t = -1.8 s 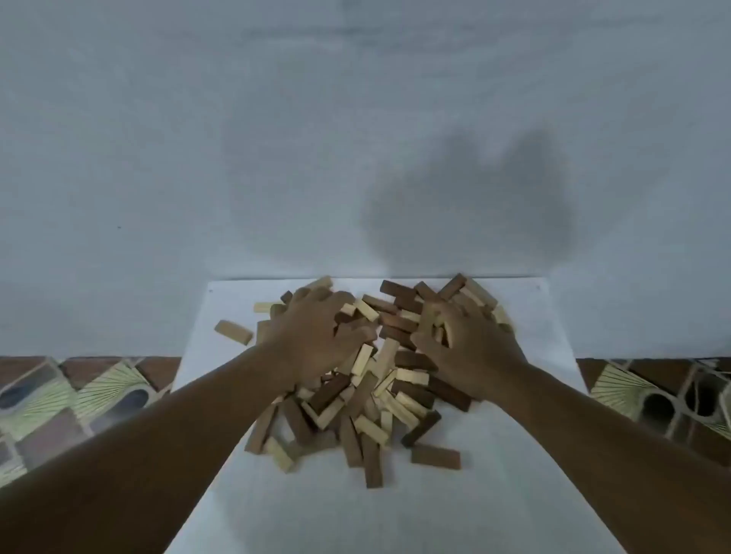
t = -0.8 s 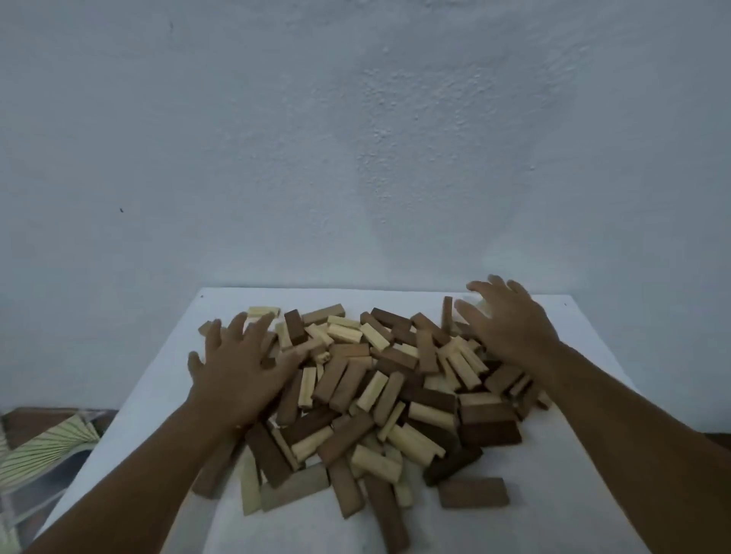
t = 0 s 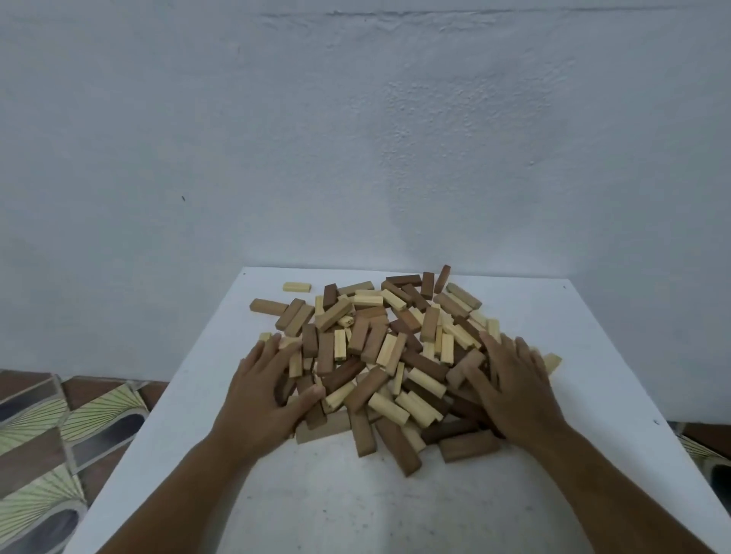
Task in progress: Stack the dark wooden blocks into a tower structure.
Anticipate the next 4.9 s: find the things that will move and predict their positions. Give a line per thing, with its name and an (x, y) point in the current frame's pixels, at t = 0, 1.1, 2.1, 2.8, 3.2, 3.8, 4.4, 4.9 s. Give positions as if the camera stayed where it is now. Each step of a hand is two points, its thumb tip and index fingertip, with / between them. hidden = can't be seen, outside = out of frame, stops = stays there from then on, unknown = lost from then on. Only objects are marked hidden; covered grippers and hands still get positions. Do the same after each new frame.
pile of light and dark wooden blocks: (383, 360) (365, 347) (356, 349) (336, 348) stops
dark brown wooden block: (449, 430) (382, 446) (444, 465) (505, 440) (528, 401) (532, 390) (536, 380) (539, 383)
medium brown wooden block: (469, 445) (399, 474) (455, 496) (525, 439) (559, 413) (555, 393) (559, 385) (564, 389)
dark reddish-brown wooden block: (469, 409) hidden (462, 455) (540, 415) (577, 395) (574, 395) (579, 390) (584, 393)
left hand: (319, 387)/(302, 339) (300, 432)/(297, 402) (430, 531)/(435, 484) (504, 424)/(524, 424) (529, 375)/(542, 371) (562, 418)/(557, 395) (555, 408)/(566, 399) (554, 398)/(560, 372)
right hand: (471, 361)/(479, 332) (390, 422)/(417, 377) (456, 512)/(458, 477) (585, 432)/(577, 434) (574, 403)/(568, 394) (573, 421)/(570, 401) (578, 415)/(571, 399) (584, 411)/(593, 391)

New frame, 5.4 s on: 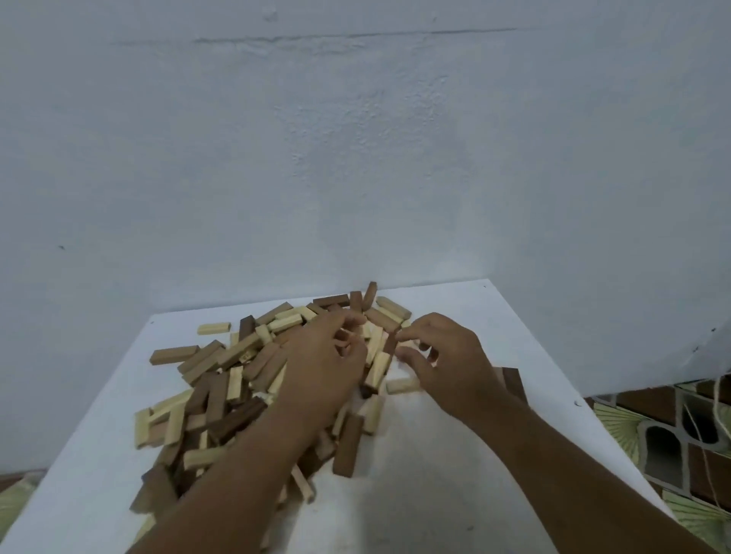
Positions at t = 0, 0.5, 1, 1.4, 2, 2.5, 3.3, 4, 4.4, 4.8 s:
pile of light and dark wooden blocks: (263, 388) (320, 385) (307, 403) (293, 416) (270, 427) (268, 448) (270, 464) stops
reddish-brown wooden block: hidden hidden hidden hidden hidden (356, 325) (367, 328) (332, 300) (365, 339) (523, 502)
greyish-tan wooden block: hidden hidden hidden hidden hidden (393, 340) (398, 339) (389, 343) (427, 343) (544, 485)
left hand: (362, 333)/(371, 324) (343, 297)/(343, 285) (338, 326)/(345, 319) (308, 327)/(316, 304) (210, 337)/(219, 323) (208, 371)/(218, 358) (347, 340)/(371, 317) (321, 306)/(328, 298) (358, 343)/(364, 339) (522, 475)/(510, 485)
right hand: (400, 349)/(395, 341) (358, 291)/(361, 285) (357, 320)/(351, 300) (358, 331)/(349, 338) (240, 337)/(244, 321) (249, 368)/(245, 356) (400, 343)/(399, 322) (383, 363)/(383, 329) (416, 361)/(416, 345) (530, 482)/(541, 500)

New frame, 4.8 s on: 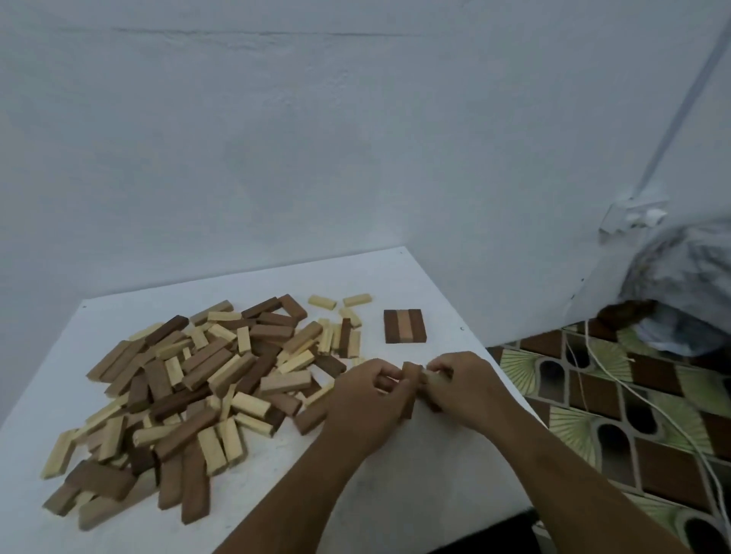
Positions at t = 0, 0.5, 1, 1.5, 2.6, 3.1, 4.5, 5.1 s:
reddish-brown wooden block: (409, 386) (395, 385) (407, 389) (407, 396) (419, 416) (421, 411) (410, 326) (408, 326)
medium brown wooden block: hidden (424, 388) (423, 388) (419, 386) (420, 399) (420, 394) (408, 314) (407, 315)
greyish-tan wooden block: (427, 377) (446, 373) (439, 384) (432, 379) (420, 383) (419, 380) (405, 306) (405, 307)
left hand: (409, 369)/(403, 380) (391, 361)/(382, 366) (387, 377)/(399, 361) (373, 386)/(401, 376) (400, 422)/(402, 413) (404, 428)/(409, 397) (395, 337)/(392, 282) (391, 335)/(392, 283)
right hand: (415, 374)/(427, 389) (437, 375)/(445, 353) (429, 412)/(425, 381) (430, 411)/(428, 394) (431, 429)/(431, 376) (442, 423)/(447, 373) (426, 336)/(430, 300) (423, 336)/(430, 300)

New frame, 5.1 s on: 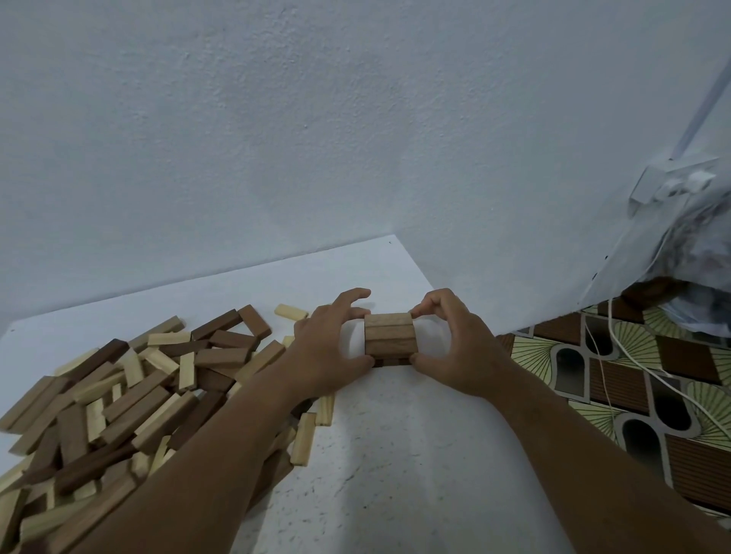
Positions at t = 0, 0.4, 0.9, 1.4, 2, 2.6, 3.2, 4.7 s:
tan-brown wooden block: hidden hidden hidden hidden (216, 316) (369, 452) (374, 453) (371, 329)
dark reddish-brown wooden block: hidden hidden (292, 397) (292, 397) (292, 397) (292, 397) (398, 437) (388, 327)
dark brown wooden block: hidden hidden (301, 377) (288, 361) (286, 390) (443, 436) (418, 449) (404, 324)
left hand: (371, 357)/(370, 291) (357, 349)/(359, 285) (260, 398)/(283, 364) (254, 359)/(251, 353) (220, 331)/(205, 327) (384, 470)/(356, 404) (384, 485)/(369, 396) (393, 355)/(374, 269)
right hand: (411, 358)/(420, 312) (410, 340)/(422, 302) (331, 363)/(306, 356) (306, 365)/(302, 361) (275, 409)/(286, 378) (429, 438)/(432, 427) (414, 466)/(412, 390) (393, 357)/(394, 289)

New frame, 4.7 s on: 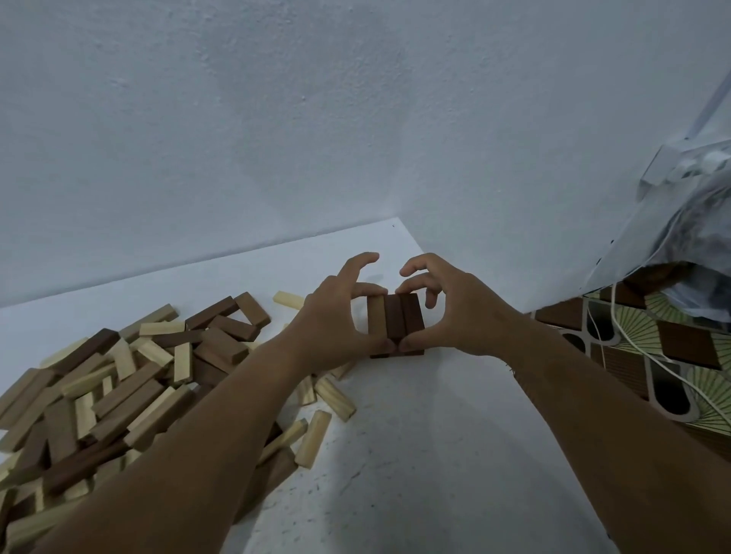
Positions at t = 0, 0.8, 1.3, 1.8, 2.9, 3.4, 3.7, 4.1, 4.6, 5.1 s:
dark reddish-brown wooden block: hidden hidden hidden hidden hidden hidden (196, 536) outside (142, 541) (186, 511)
medium brown wooden block: hidden hidden hidden hidden hidden hidden (200, 481) (196, 474) (242, 478) (295, 482)
brown wooden block: (266, 482) (266, 482) (266, 482) (266, 482) (266, 482) (253, 489) (300, 487) (318, 475) (341, 458) (365, 440)
left hand: (400, 347)/(379, 255) (377, 343)/(363, 260) (375, 344)/(352, 253) (376, 341)/(355, 263) (336, 338)/(333, 289) (190, 492)/(210, 464) outside/(223, 518) outside (151, 551)/(154, 533) (210, 508)/(202, 512)
right hand: (400, 348)/(401, 277) (409, 346)/(407, 275) (403, 347)/(405, 271) (401, 344)/(400, 275) (381, 336)/(385, 283) (243, 523)/(224, 483) (265, 526)/(249, 507) (219, 507)/(221, 450) (201, 508)/(250, 500) (282, 474)/(340, 488)

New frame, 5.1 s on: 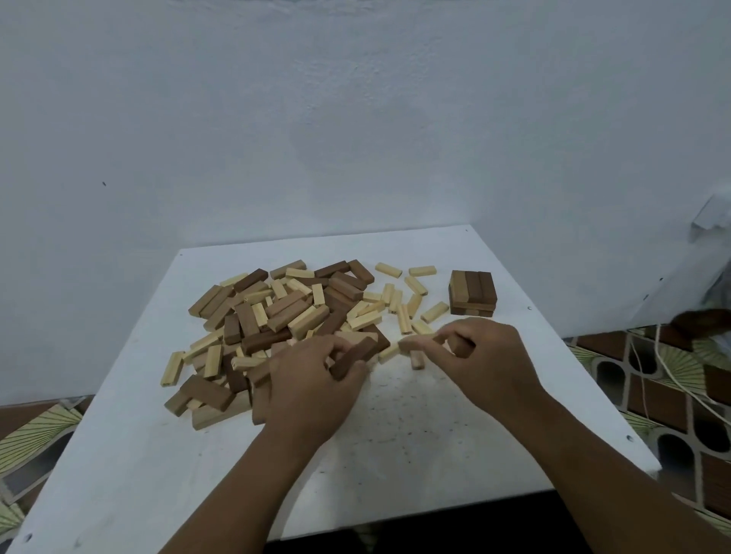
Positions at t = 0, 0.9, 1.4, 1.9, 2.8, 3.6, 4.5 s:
dark reddish-brown wooden block: (352, 358) (441, 367) (449, 380) (449, 382) (468, 398) (484, 315) (476, 286)
medium brown wooden block: (416, 355) (464, 375) (462, 374) (464, 374) (468, 381) (483, 301) (475, 276)
brown wooden block: (459, 344) (483, 368) (472, 369) (475, 371) (465, 368) (478, 293) (472, 271)
left hand: (365, 360)/(362, 359) (425, 367)/(437, 343) (438, 378)/(451, 344) (432, 376)/(453, 355) (452, 410)/(448, 381) (460, 330)/(438, 288) (453, 296)/(441, 259)
right hand: (414, 342)/(447, 359) (485, 362)/(483, 334) (477, 387)/(468, 377) (461, 407)/(471, 384) (484, 415)/(487, 356) (498, 330)/(518, 283) (491, 297)/(507, 260)

